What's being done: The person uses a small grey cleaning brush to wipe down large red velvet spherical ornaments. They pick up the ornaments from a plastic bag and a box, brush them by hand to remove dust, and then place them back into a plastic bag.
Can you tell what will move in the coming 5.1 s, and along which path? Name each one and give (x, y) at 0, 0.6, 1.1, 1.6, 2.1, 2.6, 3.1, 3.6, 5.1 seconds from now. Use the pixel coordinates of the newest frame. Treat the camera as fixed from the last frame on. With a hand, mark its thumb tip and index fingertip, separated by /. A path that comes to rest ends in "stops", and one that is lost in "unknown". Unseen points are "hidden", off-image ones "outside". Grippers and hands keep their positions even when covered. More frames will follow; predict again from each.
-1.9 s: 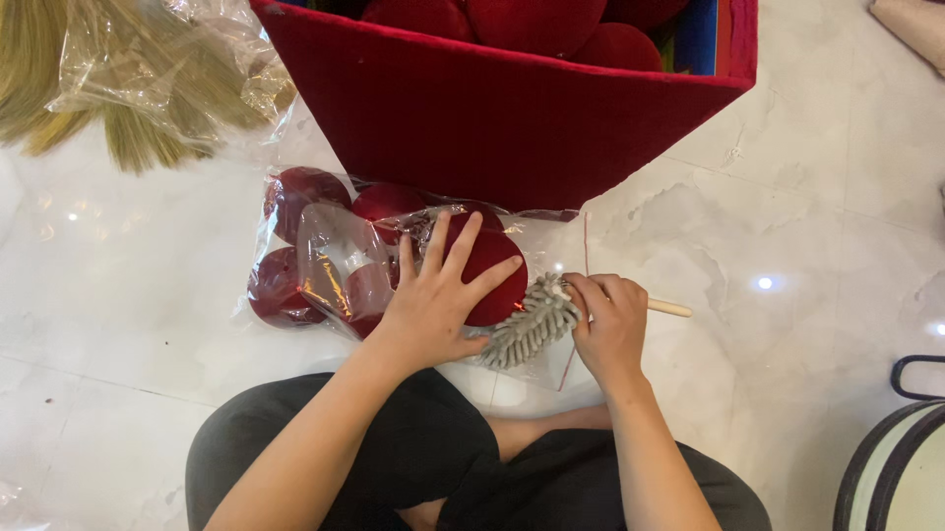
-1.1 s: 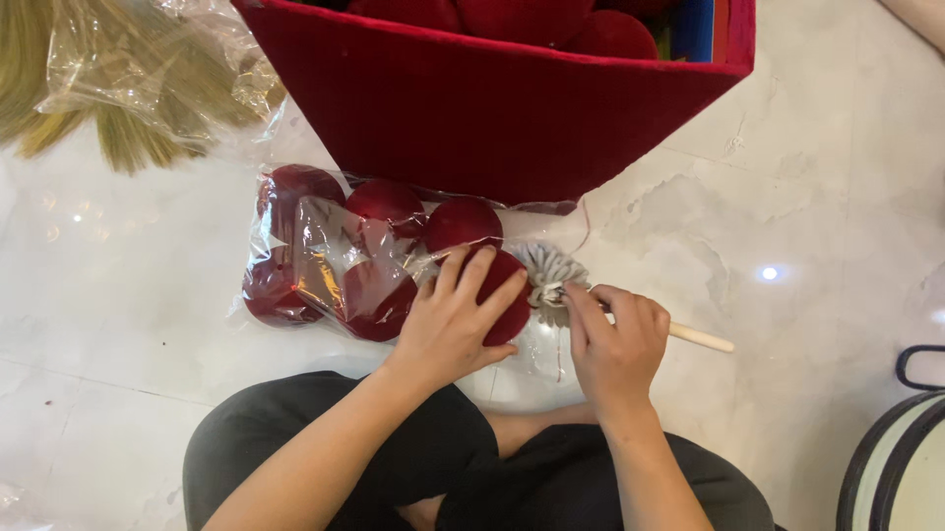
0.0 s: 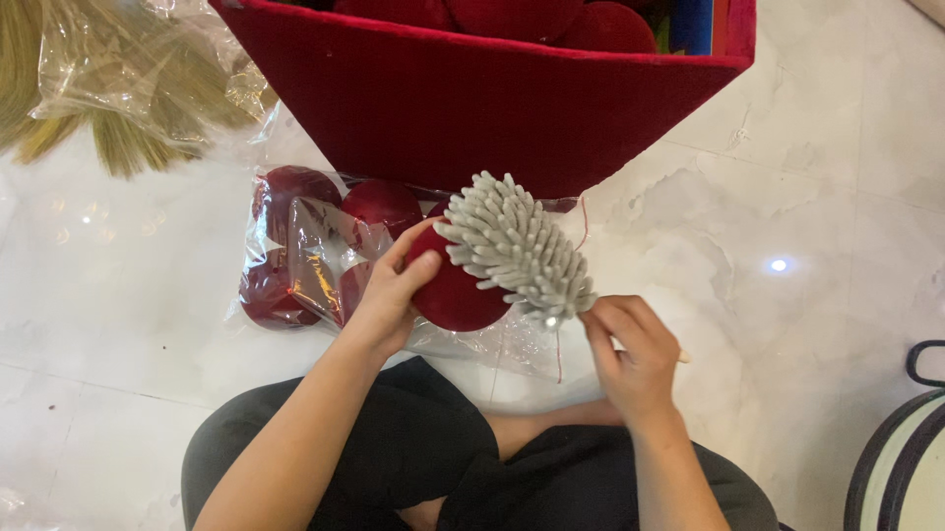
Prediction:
grey duster brush with wooden handle: (534, 265) (548, 408) (477, 350) (533, 340) (625, 348) (644, 296) (479, 357) (569, 320) (588, 303)
large red velvet ball ornament: (458, 277) (472, 254) (477, 257) (501, 255) (516, 287) (478, 244) (492, 258) (501, 256) (506, 271)
left hand: (444, 257)/(440, 223) (414, 222)/(463, 227) (414, 219)/(473, 229) (446, 249)/(468, 222) (451, 281)/(482, 234) (415, 221)/(469, 231) (440, 231)/(474, 242) (448, 242)/(472, 225) (468, 274)/(472, 225)
right hand: (584, 305)/(582, 308) (610, 401)/(611, 367) (525, 334)/(518, 322) (588, 310)/(582, 297) (669, 326)/(665, 311) (636, 326)/(635, 328) (528, 345)/(526, 332) (621, 299)/(611, 289) (607, 288)/(612, 283)

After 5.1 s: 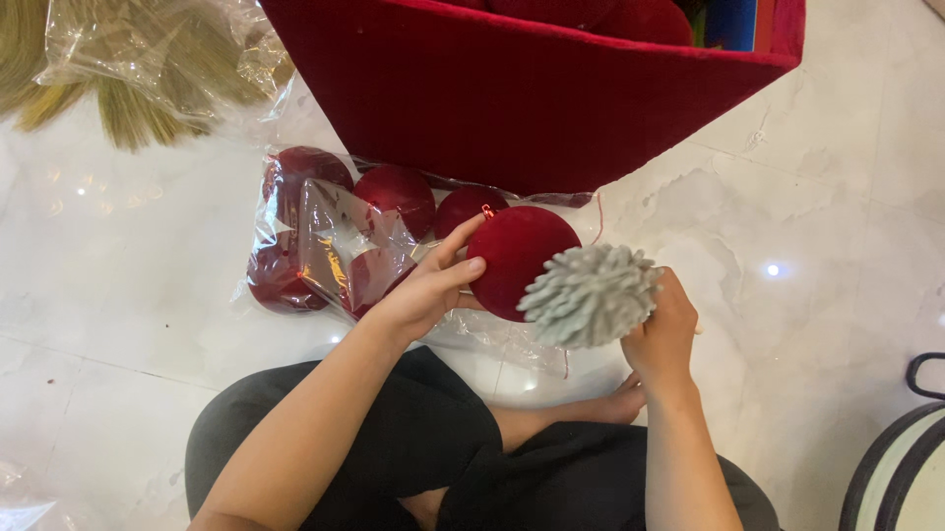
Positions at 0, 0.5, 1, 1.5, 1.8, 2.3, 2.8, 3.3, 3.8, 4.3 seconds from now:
grey duster brush with wooden handle: (602, 298) (636, 235) (499, 330) (562, 286) (601, 248) (515, 348) (568, 300) (684, 232) (480, 386) (521, 371)
large red velvet ball ornament: (523, 263) (506, 252) (517, 282) (505, 276) (518, 273) (499, 235) (501, 240) (471, 243) (475, 285) (482, 300)
left hand: (486, 263)/(489, 213) (492, 260)/(476, 210) (506, 305)/(504, 233) (491, 300)/(500, 225) (504, 304)/(499, 218) (504, 285)/(468, 187) (503, 294)/(495, 205) (440, 212)/(450, 182) (429, 208)/(487, 213) (478, 249)/(505, 245)
right hand: (624, 284)/(628, 279) (649, 277)/(634, 284) (547, 318)/(543, 309) (596, 296)/(593, 300) (621, 288)/(612, 292) (567, 322)/(569, 324) (606, 280)/(608, 279) (662, 273)/(645, 288) (516, 339)/(527, 347) (557, 310)/(570, 334)

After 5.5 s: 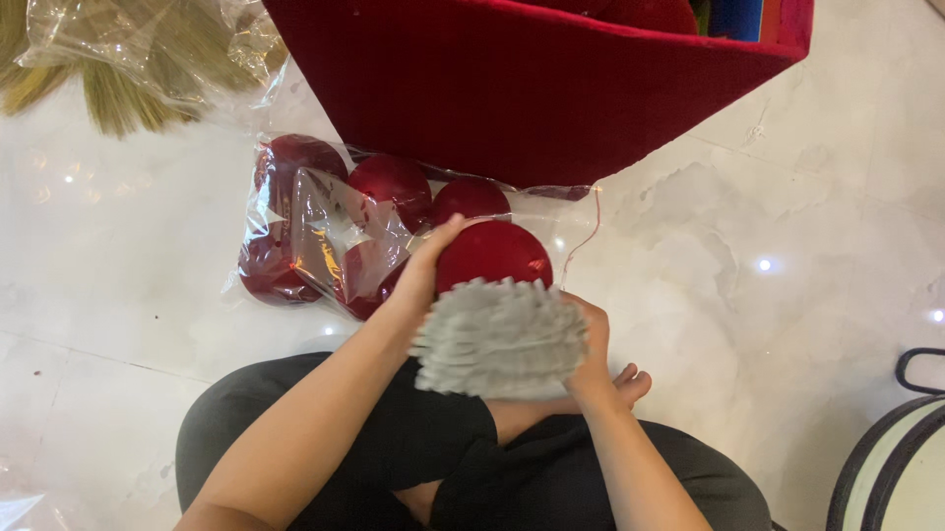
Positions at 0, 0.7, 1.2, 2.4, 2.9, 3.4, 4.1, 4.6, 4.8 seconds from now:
grey duster brush with wooden handle: (514, 341) (532, 337) (582, 267) (516, 291) (550, 268) (579, 222) (540, 252) (556, 251) (564, 234)
large red velvet ball ornament: (493, 270) (476, 264) (455, 234) (468, 239) (447, 227) (448, 215) (462, 229) (454, 238) (456, 246)
left hand: (461, 228)/(482, 226) (445, 193)/(484, 197) (400, 179)/(442, 169) (424, 203)/(449, 182) (389, 185)/(429, 178) (374, 174)/(439, 184) (397, 188)/(463, 208) (392, 179)/(445, 197) (399, 186)/(451, 195)
right hand: (547, 299)/(553, 329) (563, 283)/(565, 324) (612, 274)/(603, 297) (552, 312)/(539, 316) (575, 298)/(567, 300) (599, 267)/(583, 277) (563, 299)/(562, 309) (575, 289)/(572, 299) (585, 270)/(575, 277)

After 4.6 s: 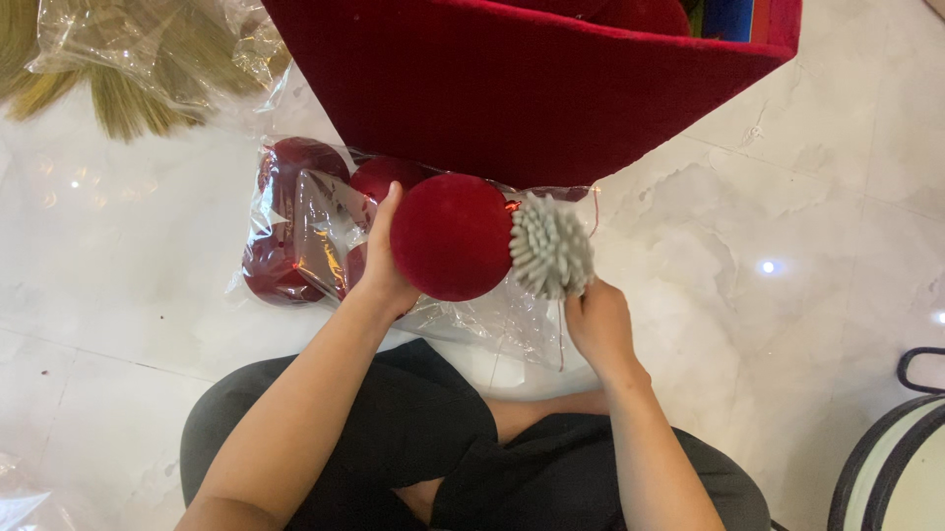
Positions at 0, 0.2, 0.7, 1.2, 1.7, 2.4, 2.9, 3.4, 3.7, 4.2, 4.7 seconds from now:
grey duster brush with wooden handle: (555, 251) (562, 234) (504, 261) (527, 247) (567, 231) (543, 237) (533, 244) (533, 239) (589, 222) (578, 233) (550, 241)
large red velvet ball ornament: (453, 237) (456, 245) (459, 198) (464, 208) (473, 210) (473, 206) (476, 211) (469, 205) (441, 183) (489, 226) (474, 200)
left hand: (392, 179)/(445, 198) (400, 187)/(451, 195) (397, 199)/(441, 210) (408, 176)/(451, 190) (440, 216)/(428, 163) (432, 192)/(440, 166) (436, 193)/(442, 166) (432, 191)/(430, 178) (373, 167)/(428, 179) (484, 258)/(459, 175) (444, 212)/(445, 178)
right hand: (574, 289)/(572, 299) (583, 270)/(574, 276) (548, 313)/(548, 327) (547, 297)/(552, 312) (575, 293)/(569, 307) (547, 300)/(551, 317) (542, 297)/(550, 310) (552, 291)/(556, 303) (606, 270)/(608, 273) (572, 284)/(539, 297) (537, 293)/(536, 318)

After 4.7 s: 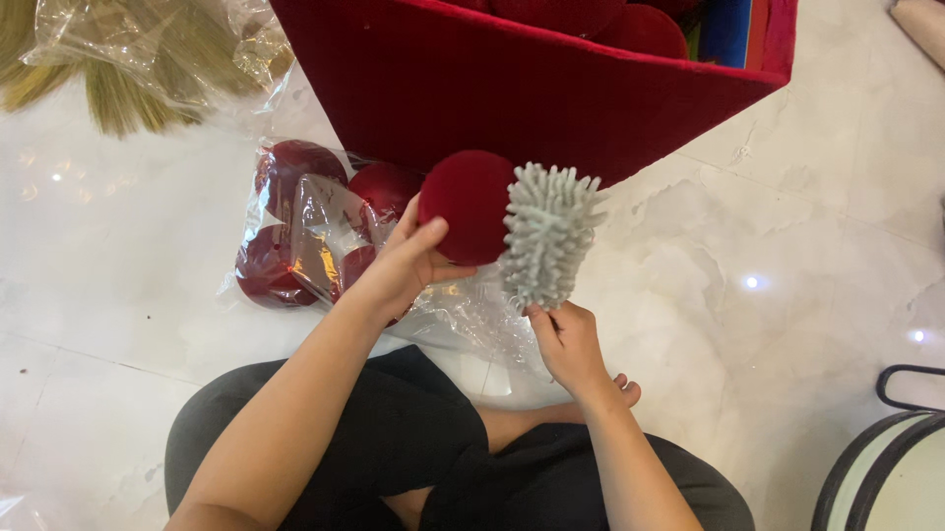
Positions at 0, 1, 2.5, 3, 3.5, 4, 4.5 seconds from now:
grey duster brush with wooden handle: (546, 251) (590, 273) (533, 295) (560, 319) (591, 321) (611, 234) (535, 266)
large red velvet ball ornament: (472, 208) (517, 284) (481, 221) (498, 253) (505, 286) (514, 282) (461, 255)
left hand: (444, 220)/(444, 185) (495, 268)/(496, 243) (494, 267)/(440, 174) (499, 311)/(493, 213) (491, 339)/(511, 242) (490, 322)/(498, 223) (468, 265)/(452, 189)
right hand: (532, 302)/(530, 327) (610, 295)/(604, 301) (536, 313)/(548, 320) (603, 306)/(598, 320) (634, 298)/(627, 323) (621, 276)/(599, 305) (550, 312)/(554, 343)

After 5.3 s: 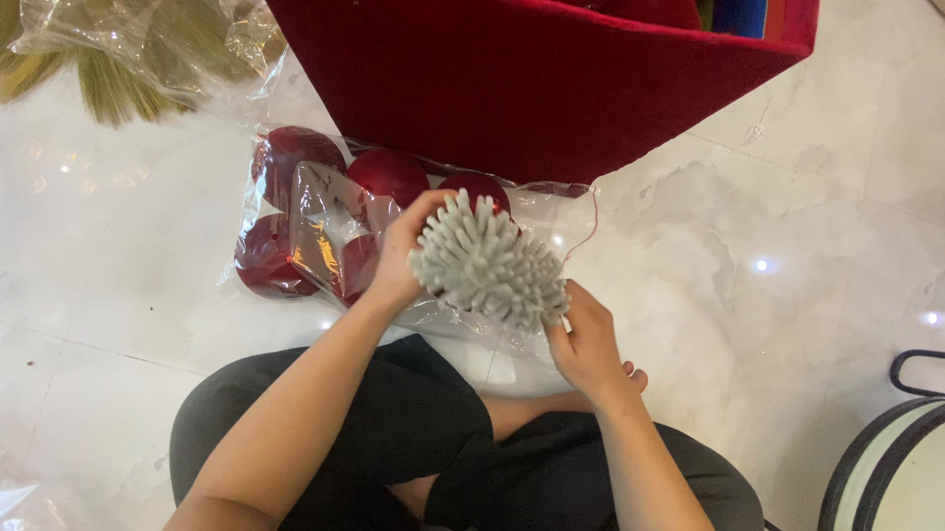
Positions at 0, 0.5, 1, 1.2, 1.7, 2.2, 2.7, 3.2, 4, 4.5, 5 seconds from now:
grey duster brush with wooden handle: (502, 271) (479, 361) (545, 291) (572, 258) (510, 311) (546, 243) (582, 233) (607, 266) (618, 279) stops
large red velvet ball ornament: (472, 255) (478, 262) (445, 229) (437, 219) (478, 248) (469, 253) (425, 204) (460, 247) (668, 292) (637, 300) (572, 337)
clear plastic bag of red ornaments: (381, 237) (381, 237) (381, 237) (381, 237) (381, 237) (381, 237) (381, 237) (381, 237) (381, 237) (386, 235) (368, 257)
left hand: (462, 233)/(465, 204) (448, 209)/(480, 191) (399, 169)/(436, 161) (396, 181)/(408, 161) (485, 240)/(484, 204) (450, 220)/(465, 199) (385, 176)/(388, 149) (402, 202)/(434, 202) (540, 333)/(552, 318) (537, 303)/(538, 306) (483, 325)/(489, 317)
right hand: (552, 308)/(543, 316) (533, 326)/(536, 342) (592, 287)/(590, 299) (591, 301)/(578, 303) (563, 298)/(563, 298) (562, 292)/(563, 298) (603, 299)/(589, 297) (609, 284)/(600, 281) (636, 327)/(753, 289) (604, 317)/(686, 271) (556, 368)/(612, 290)

